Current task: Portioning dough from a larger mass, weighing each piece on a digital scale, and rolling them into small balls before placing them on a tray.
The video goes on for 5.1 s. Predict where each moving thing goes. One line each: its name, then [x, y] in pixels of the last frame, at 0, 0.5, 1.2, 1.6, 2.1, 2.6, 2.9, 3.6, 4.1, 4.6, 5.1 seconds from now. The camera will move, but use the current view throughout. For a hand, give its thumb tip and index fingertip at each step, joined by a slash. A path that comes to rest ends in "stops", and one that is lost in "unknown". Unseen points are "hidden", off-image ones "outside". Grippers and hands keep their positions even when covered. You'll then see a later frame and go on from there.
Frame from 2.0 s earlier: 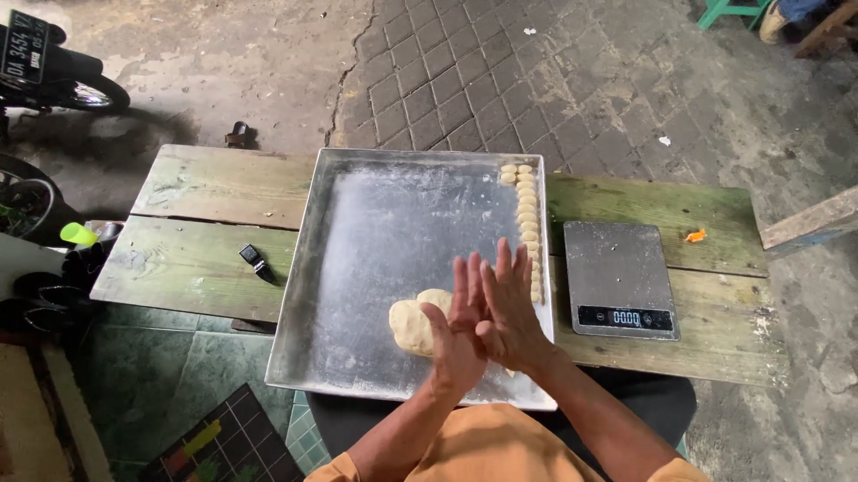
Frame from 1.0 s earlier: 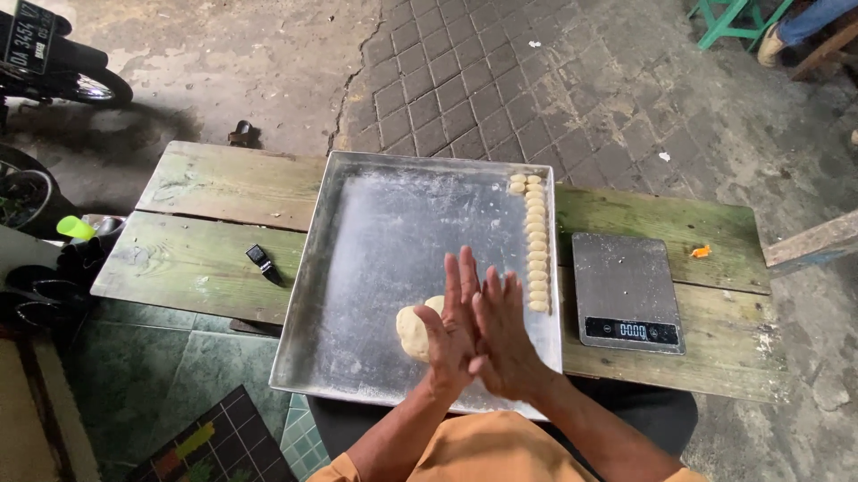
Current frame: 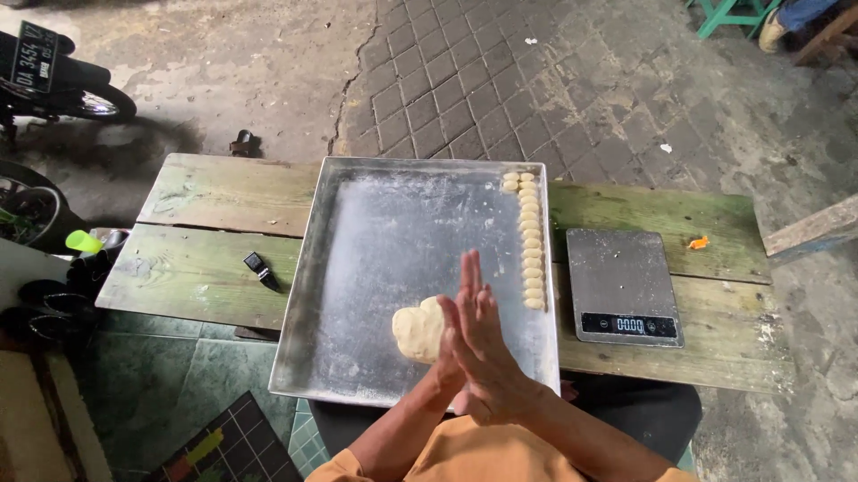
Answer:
left hand: [439, 308]/[464, 259] [472, 310]/[484, 264] [427, 314]/[458, 256] [433, 315]/[468, 265] [429, 325]/[459, 265] [432, 316]/[458, 255] [445, 332]/[478, 272] [449, 333]/[468, 270] [442, 384]/[458, 295] [418, 329]/[457, 270] [425, 327]/[459, 270]
right hand: [465, 402]/[452, 309] [482, 393]/[471, 299] [473, 376]/[477, 301] [483, 344]/[484, 275] [491, 333]/[496, 269] [492, 343]/[495, 279] [491, 346]/[497, 280] [475, 360]/[480, 291] [473, 352]/[481, 282] [467, 375]/[472, 294] [486, 348]/[494, 280]

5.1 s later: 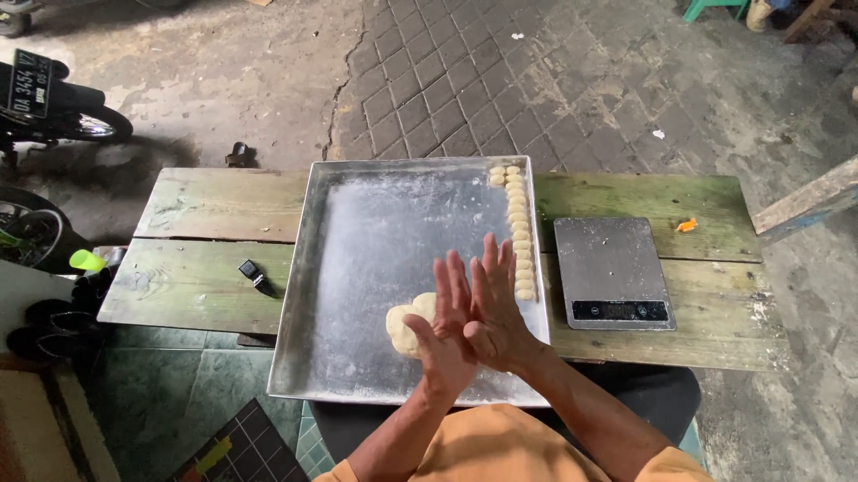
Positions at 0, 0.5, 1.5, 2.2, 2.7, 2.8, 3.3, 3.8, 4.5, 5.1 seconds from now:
small rolled dough ball: hidden hidden hidden hidden [453, 294] [451, 291] [486, 238] [496, 190] stops
left hand: [411, 318]/[443, 262] [397, 311]/[428, 249] [406, 304]/[425, 240] [413, 264]/[456, 271] [412, 267]/[446, 242] [410, 264]/[445, 238] [388, 279]/[422, 251] [327, 316]/[348, 284] [366, 328]/[375, 288] [465, 355]/[466, 313]
right hand: [470, 335]/[473, 268] [455, 337]/[457, 270] [438, 394]/[415, 324] [420, 304]/[415, 249] [477, 257]/[467, 216] [463, 272]/[460, 252] [486, 247]/[488, 234] [498, 196]/[501, 186] [490, 223]/[487, 217] [466, 335]/[465, 324]

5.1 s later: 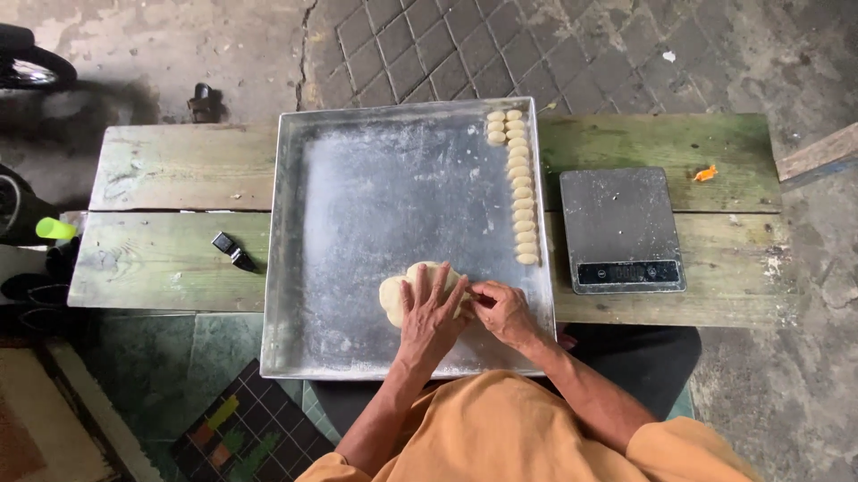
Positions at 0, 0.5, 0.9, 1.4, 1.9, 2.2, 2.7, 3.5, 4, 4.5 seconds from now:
rough dough portion: hidden [485, 302] [577, 285] [642, 220] [632, 212] [625, 212] [618, 216] stops
left hand: [464, 320]/[464, 278] [471, 309]/[469, 282] [471, 312]/[466, 277] [450, 304]/[444, 273] [447, 304]/[443, 274] [445, 302]/[442, 273] [443, 298]/[442, 272] [465, 328]/[469, 294] [462, 318]/[467, 286] [469, 308]/[472, 294]
right hand: [465, 301]/[464, 290] [482, 312]/[485, 306] [583, 288]/[582, 282] [654, 221]/[644, 218] [625, 218]/[639, 212] [633, 216]/[636, 210] [665, 211]/[656, 204] [484, 305]/[484, 296] [472, 298]/[472, 295] [489, 319]/[491, 315]

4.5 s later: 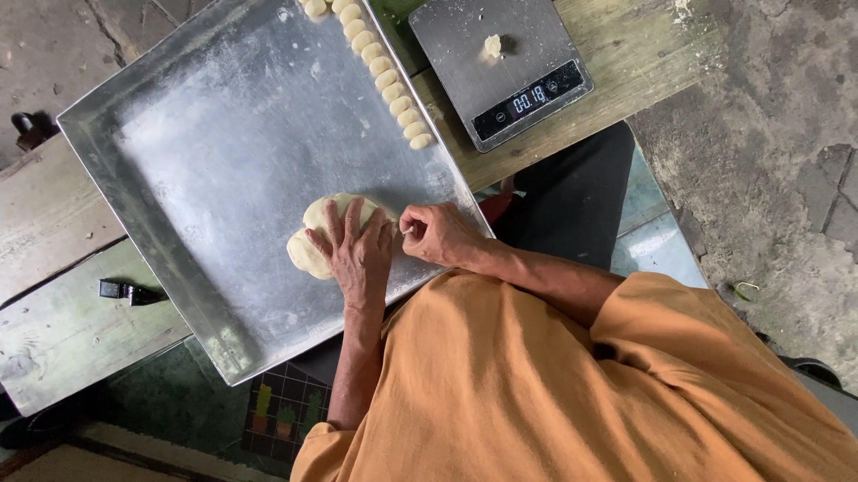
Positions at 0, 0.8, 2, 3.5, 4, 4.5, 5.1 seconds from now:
small dough scrap: [406, 230] [518, 39] [508, 50] [508, 50] [508, 50] [508, 50] [496, 41]
tiny dough scrap: hidden hidden hidden hidden [402, 230] [514, 78] hidden
left hand: [388, 229]/[382, 214] [351, 244]/[341, 225] [346, 243]/[340, 226] [386, 248]/[377, 225] [391, 233]/[385, 222] [372, 240]/[362, 216] [362, 245]/[353, 223]
right hand: [404, 234]/[405, 230] [528, 33]/[522, 39] [549, 4]/outside [389, 229]/[386, 223] [405, 236]/[409, 234] [528, 84]/[538, 61] [500, 41]/[494, 26]

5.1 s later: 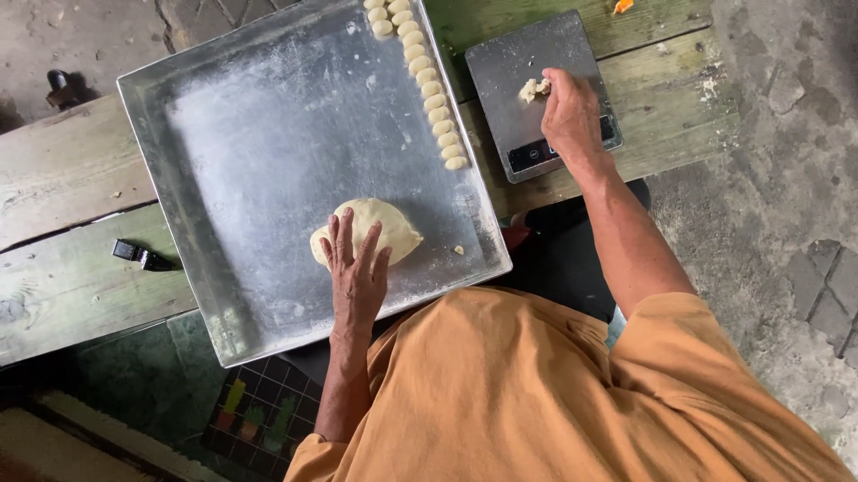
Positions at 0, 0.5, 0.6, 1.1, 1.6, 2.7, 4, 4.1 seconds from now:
rough dough portion: [531, 90] [469, 161] [438, 211] hidden hidden hidden hidden hidden
left hand: [386, 249]/[382, 227] [419, 238]/[410, 202] [410, 224]/[404, 185] [391, 212]/[376, 166] [422, 275]/[428, 206] [364, 243]/[341, 186] [371, 210]/[358, 163] [356, 282]/[351, 187]
right hand: [546, 88]/[542, 75] [471, 160]/[466, 159] [443, 209]/[432, 208] [439, 255]/[413, 204] [455, 187]/[425, 123] [415, 271]/[379, 149] [408, 310]/[385, 204] [412, 290]/[387, 180]

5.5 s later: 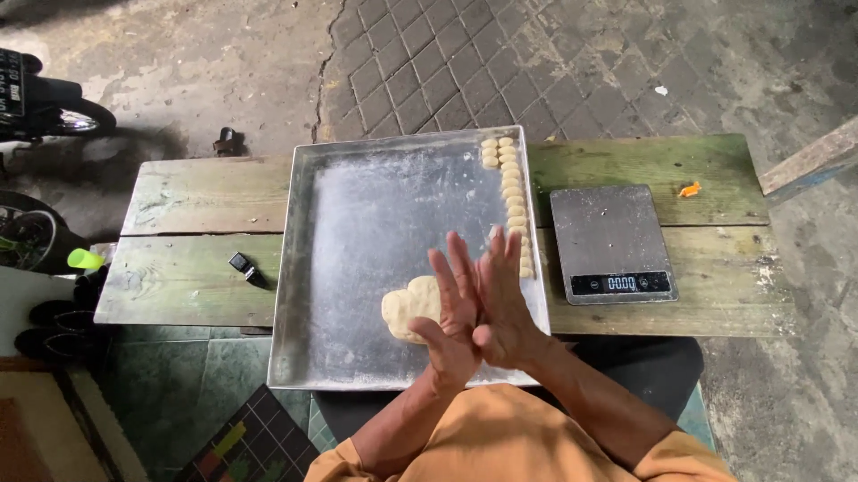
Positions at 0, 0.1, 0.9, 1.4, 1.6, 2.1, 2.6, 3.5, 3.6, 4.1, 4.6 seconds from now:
left hand: [407, 332]/[433, 251] [407, 320]/[428, 246] [398, 297]/[420, 233] [421, 301]/[434, 241] [421, 392]/[423, 301] [393, 323]/[417, 252] [391, 315]/[415, 246] [399, 314]/[424, 247] [401, 302]/[420, 239] [415, 303]/[431, 240] [436, 310]/[443, 243]
right hand: [477, 353]/[481, 263] [474, 371]/[473, 278] [462, 383]/[451, 295] [456, 363]/[454, 278] [462, 343]/[458, 256] [456, 343]/[454, 263] [454, 331]/[454, 255] [455, 329]/[448, 248] [444, 360]/[429, 269] [456, 370]/[448, 288] [458, 402]/[443, 312]

